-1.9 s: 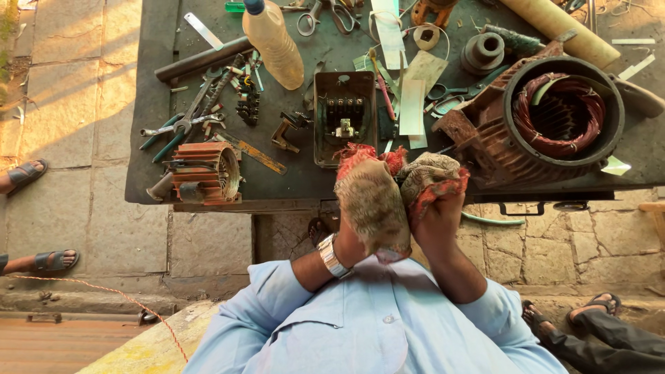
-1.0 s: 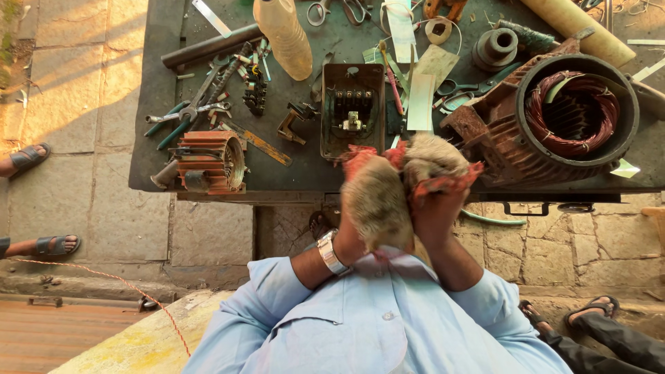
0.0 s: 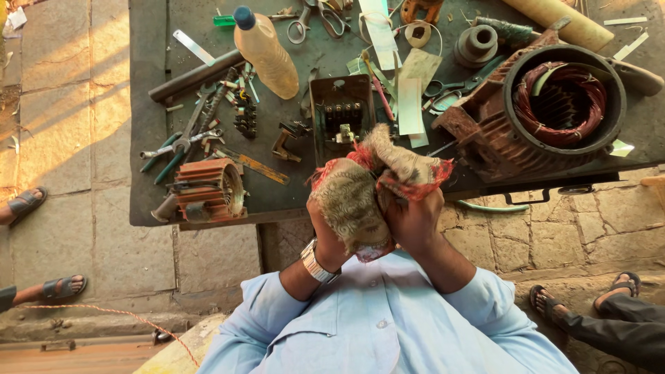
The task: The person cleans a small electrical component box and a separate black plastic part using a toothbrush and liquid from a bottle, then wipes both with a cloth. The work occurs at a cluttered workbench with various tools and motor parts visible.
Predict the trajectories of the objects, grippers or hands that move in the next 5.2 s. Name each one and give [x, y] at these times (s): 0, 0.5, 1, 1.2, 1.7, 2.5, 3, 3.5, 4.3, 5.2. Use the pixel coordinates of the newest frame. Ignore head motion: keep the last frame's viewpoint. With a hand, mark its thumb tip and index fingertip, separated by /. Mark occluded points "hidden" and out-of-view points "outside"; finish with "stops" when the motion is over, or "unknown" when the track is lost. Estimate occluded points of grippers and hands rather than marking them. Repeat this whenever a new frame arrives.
red and beige patterned cloth: [369, 189] [334, 185] [308, 158] [349, 150] [365, 143] [377, 130] [344, 139] [348, 140] [358, 151] [338, 144]
black plastic part: hidden hidden [270, 130] [285, 121] [353, 115] [380, 123] [350, 133] [354, 136] [347, 144] [342, 137]
left hand: [343, 192]/[358, 174] [327, 209]/[324, 174] [250, 154]/[255, 140] [250, 157]/[257, 139] [310, 148]/[313, 130] [388, 150]/[377, 124] [353, 169]/[340, 131] [345, 147]/[342, 123] [335, 157]/[328, 129] [331, 156]/[333, 132]
right hand: [380, 186]/[387, 176] [381, 160]/[385, 140] [416, 130]/[401, 130] [428, 117]/[414, 118] [427, 103]/[416, 106] [388, 139]/[392, 124] [365, 138]/[366, 122] [371, 136]/[374, 122] [397, 138]/[386, 133] [370, 147]/[368, 134]

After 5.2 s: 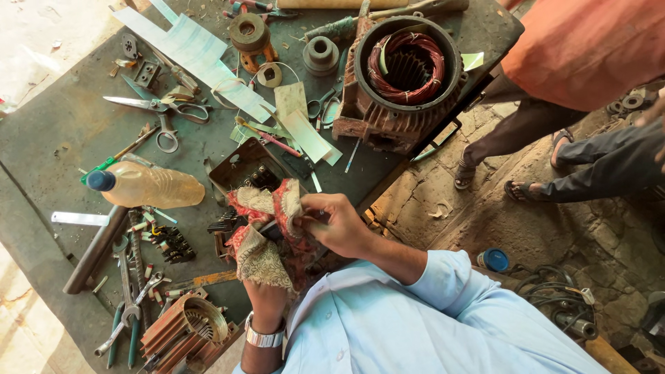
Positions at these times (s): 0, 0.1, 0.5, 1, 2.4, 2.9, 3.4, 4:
red and beige patterned cloth: [272, 239] [272, 239] [262, 235] [263, 238] [272, 249] [268, 245] [274, 247] [250, 277]
black plastic part: [271, 230] [273, 227] [262, 230] hidden hidden hidden [266, 240] [258, 214]
left hand: [275, 249]/[260, 227] [275, 250]/[261, 228] [276, 251]/[269, 235] [281, 253]/[273, 237] [280, 255]/[271, 241] [271, 255]/[264, 240] [262, 260]/[246, 249] [229, 329]/[219, 301]
right hand: [301, 224]/[291, 216] [300, 220]/[291, 213] [293, 231]/[280, 216] [289, 234]/[289, 222] [288, 232]/[279, 229] [289, 233]/[281, 232] [296, 216]/[286, 207] [288, 210]/[281, 199]

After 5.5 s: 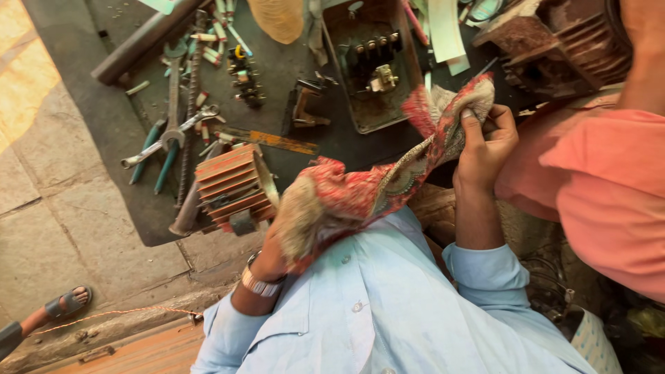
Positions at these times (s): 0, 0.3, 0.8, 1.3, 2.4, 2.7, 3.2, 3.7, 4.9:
red and beige patterned cloth: [379, 182] [388, 168] [362, 149] [365, 165] [345, 190] [345, 188] [354, 183] [364, 180] [369, 186]
black plastic part: hidden [463, 77] [434, 75] [436, 124] [362, 184] [345, 198] [352, 190] hidden hidden
left hand: [297, 205]/[324, 182] [352, 184]/[365, 163] [341, 138]/[374, 123] [320, 155]/[358, 137] [317, 177]/[367, 163] [317, 177]/[358, 157] [334, 169]/[365, 152] [348, 163]/[381, 150] [361, 167]/[390, 152]
right hand: [467, 111]/[474, 105] [453, 77]/[463, 69] [420, 74]/[432, 69] [435, 137]/[454, 139] [369, 225]/[359, 207] [376, 220]/[365, 200] [384, 205]/[375, 186] [393, 205]/[385, 192] [394, 212]/[387, 195]

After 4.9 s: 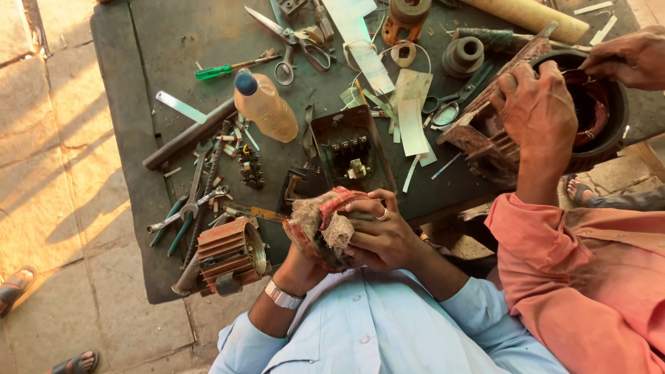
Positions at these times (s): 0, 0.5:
left hand: [319, 207]/[349, 200] [295, 202]/[335, 196]

